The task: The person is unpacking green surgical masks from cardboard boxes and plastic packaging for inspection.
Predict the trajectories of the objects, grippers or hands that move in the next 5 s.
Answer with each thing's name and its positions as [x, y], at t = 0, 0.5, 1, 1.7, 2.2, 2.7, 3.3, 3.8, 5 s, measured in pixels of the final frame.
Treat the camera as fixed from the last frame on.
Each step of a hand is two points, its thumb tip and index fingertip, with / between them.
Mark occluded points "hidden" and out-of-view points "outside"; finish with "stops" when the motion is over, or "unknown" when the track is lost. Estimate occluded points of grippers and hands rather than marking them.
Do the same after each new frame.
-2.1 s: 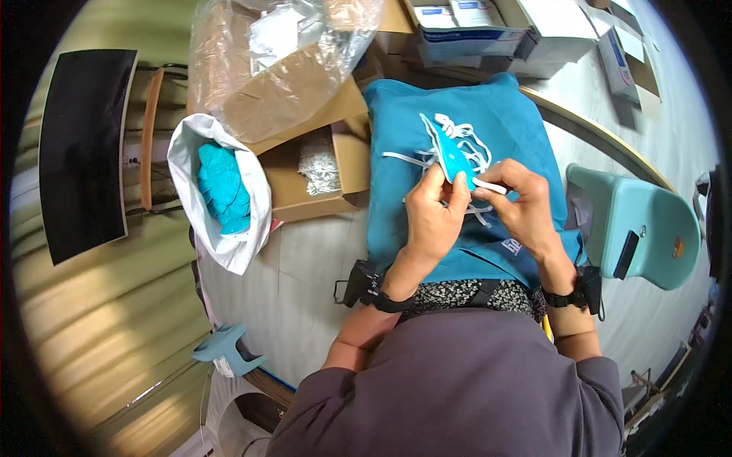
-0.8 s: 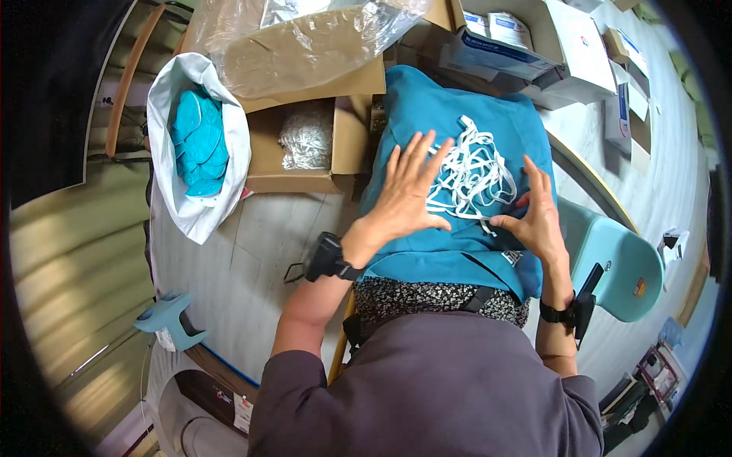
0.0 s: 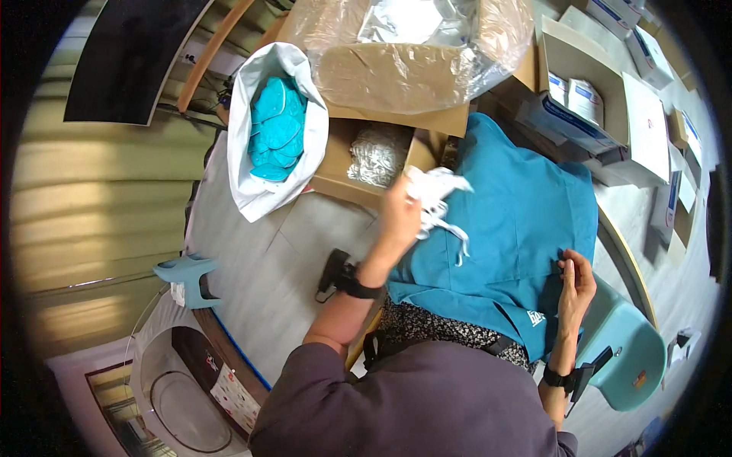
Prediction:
stack of white plastic mask packets: [584, 102] [584, 102] [584, 102] [590, 122] [604, 111] [595, 175] [518, 253] [516, 278] [526, 266]
left hand: [416, 192]/[418, 179] [446, 163]/[438, 132] [547, 218]/[551, 206] [545, 200]/[545, 192] [545, 204]/[546, 200] [531, 153]/[547, 148] [515, 301]/[529, 275] [535, 256]/[539, 241] [543, 341]/[539, 341]
right hand: [569, 261]/[567, 253] [570, 251]/[567, 247] [596, 102]/[603, 114] [582, 123]/[591, 125] [609, 104]/[612, 106] [623, 184]/[614, 177] [571, 231]/[556, 223] [548, 251]/[557, 243] [566, 267]/[568, 275]

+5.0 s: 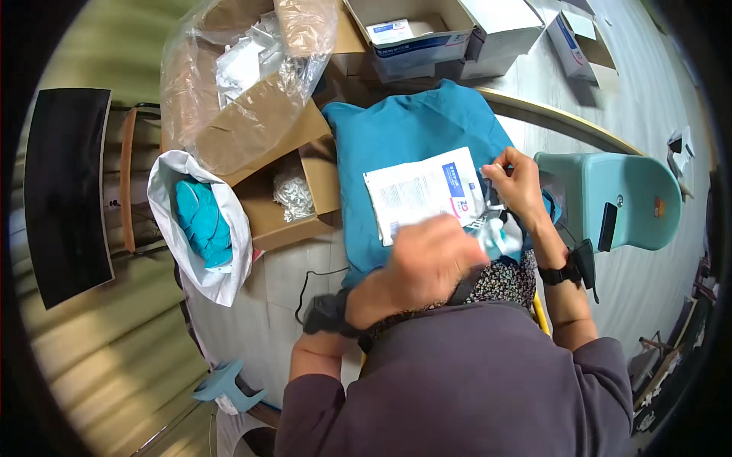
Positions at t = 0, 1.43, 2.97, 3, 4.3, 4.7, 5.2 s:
stack of white plastic mask packets: [428, 197] [434, 214] [428, 202] [428, 202] [433, 214] [466, 193] [413, 187]
left hand: [478, 250]/[473, 253] [447, 192]/[440, 192] [430, 146]/[419, 146] [429, 147]/[419, 147] [407, 181]/[396, 167] [454, 224]/[452, 170] [397, 179]/[411, 176]
right hand: [486, 168]/[495, 173] [472, 163]/[479, 165] [477, 144]/[474, 147] [476, 145]/[473, 147] [482, 115]/[478, 129] [490, 107]/[485, 116] [466, 238]/[433, 188]

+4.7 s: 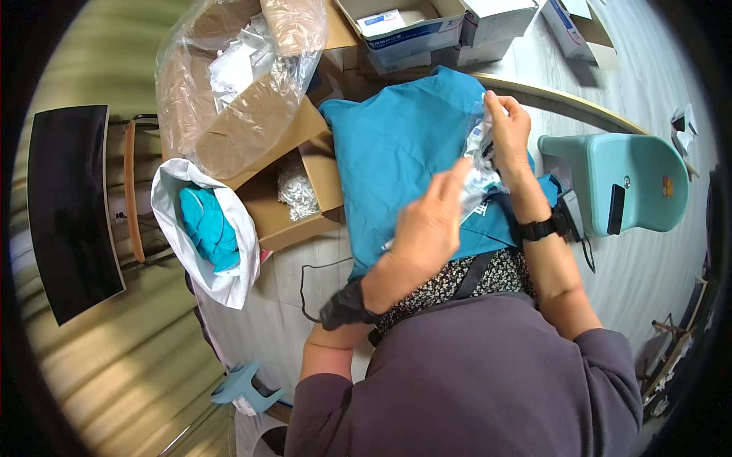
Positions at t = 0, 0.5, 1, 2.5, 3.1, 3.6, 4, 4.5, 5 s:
stack of white plastic mask packets: [471, 183] [423, 177] [436, 157] [588, 73] [559, 52] [532, 58] [540, 68] [534, 60] [599, 39]
teal folded face mask: hidden hidden hidden hidden hidden hidden [522, 99] [458, 127] [409, 161]
small stack of teal face masks: hidden hidden hidden [453, 146] [435, 165] stops
left hand: [460, 216]/[455, 160] [400, 172]/[415, 168] [364, 161]/[396, 169] [430, 121]/[421, 121] [493, 163]/[494, 146] [482, 135]/[474, 110] [474, 148]/[469, 137] [476, 139]/[464, 137] [386, 147]/[394, 155]
right hand: [491, 93]/[487, 103] [473, 230]/[436, 179] [492, 176]/[473, 160] [606, 89]/[593, 71] [592, 83]/[581, 73] [587, 82]/[582, 86] [585, 76]/[582, 85] [570, 85]/[560, 84] [601, 93]/[601, 88]

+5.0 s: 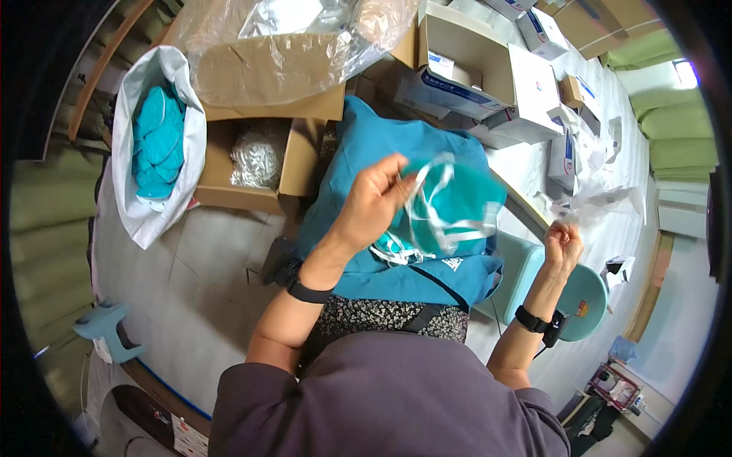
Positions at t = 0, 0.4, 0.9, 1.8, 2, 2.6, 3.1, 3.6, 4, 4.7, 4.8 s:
stack of white plastic mask packets: [595, 183] [474, 140] [336, 15] [301, 4] stops
teal folded face mask: [448, 203] [415, 251] [415, 251] [421, 249] [416, 252] [542, 234] [541, 226] [549, 233] [524, 244] [472, 239] [467, 236]
left hand: [419, 176]/[418, 185] [461, 235]/[425, 133] [342, 35]/[323, 33] [401, 231]/[400, 209] [388, 244]/[387, 224] [391, 194]/[399, 180] [512, 236]/[511, 210] [473, 231]/[455, 256] [466, 178]/[475, 228] [477, 250]/[471, 255] [479, 269]/[464, 282]
right hand: [572, 220]/[575, 217] [492, 184]/[486, 179] [473, 182]/[462, 177] [458, 218]/[457, 225] [431, 255]/[444, 254] [562, 210]/[573, 205] [558, 196]/[565, 191] [552, 193]/[555, 189] [521, 206]/[522, 202] [476, 242]/[489, 256] [486, 239]/[509, 259]

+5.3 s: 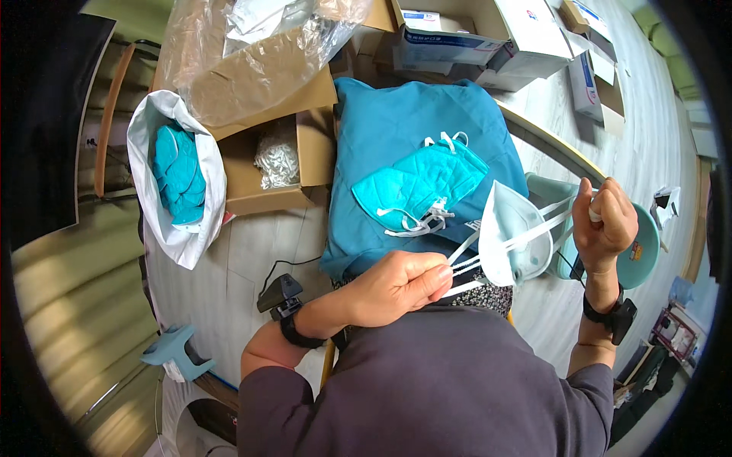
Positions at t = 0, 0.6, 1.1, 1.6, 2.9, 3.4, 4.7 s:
teal folded face mask: [511, 234] [492, 201] [509, 182] [480, 168] stops
teal folded face mask: [391, 197] [391, 197] [391, 197] [397, 197] [452, 163] [428, 169] [501, 214]
left hand: [450, 268]/[432, 298] [458, 203]/[481, 225] [353, 191]/[364, 202] [371, 193]/[370, 200] [378, 143]/[414, 187] [440, 199]/[450, 225] [439, 287]/[420, 307]
right hand: [583, 180]/[601, 218] [529, 198]/[559, 221] [471, 263]/[497, 265] [409, 175]/[414, 164] [463, 132]/[466, 132] [447, 208]/[450, 195] [571, 160]/[570, 204]

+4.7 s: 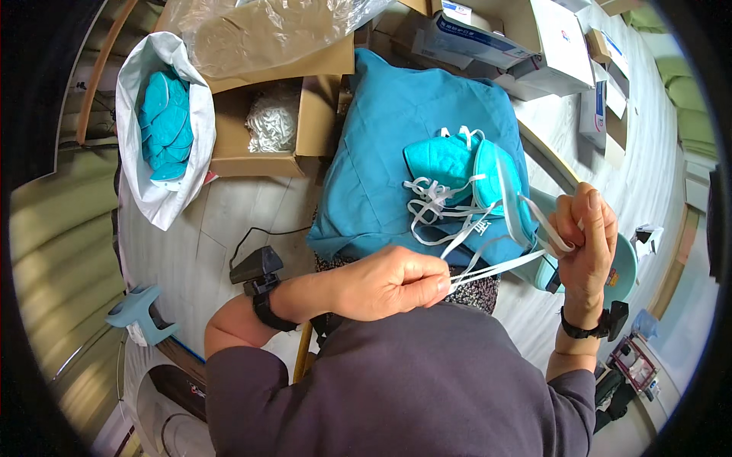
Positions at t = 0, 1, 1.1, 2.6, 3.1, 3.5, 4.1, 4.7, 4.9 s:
teal folded face mask: [520, 223] [486, 220] stops
teal folded face mask: [435, 163] [435, 163] [435, 163] [507, 141] [524, 132] [504, 157] [477, 197] [441, 209] [456, 219]
left hand: [449, 287]/[425, 304] [398, 185]/[425, 186] [387, 175]/[412, 176] [471, 166]/[467, 163] [465, 234]/[455, 244] [354, 175]/[390, 199] [449, 195]/[450, 219] [461, 236]/[438, 263] [455, 254]/[429, 276]
right hand: [597, 189]/[584, 228] [460, 278]/[480, 271] [449, 280]/[472, 270] [533, 101]/[533, 87] [537, 93]/[535, 87] [508, 123]/[508, 116] [451, 231]/[438, 173] [550, 179]/[543, 213] [580, 180]/[574, 216]

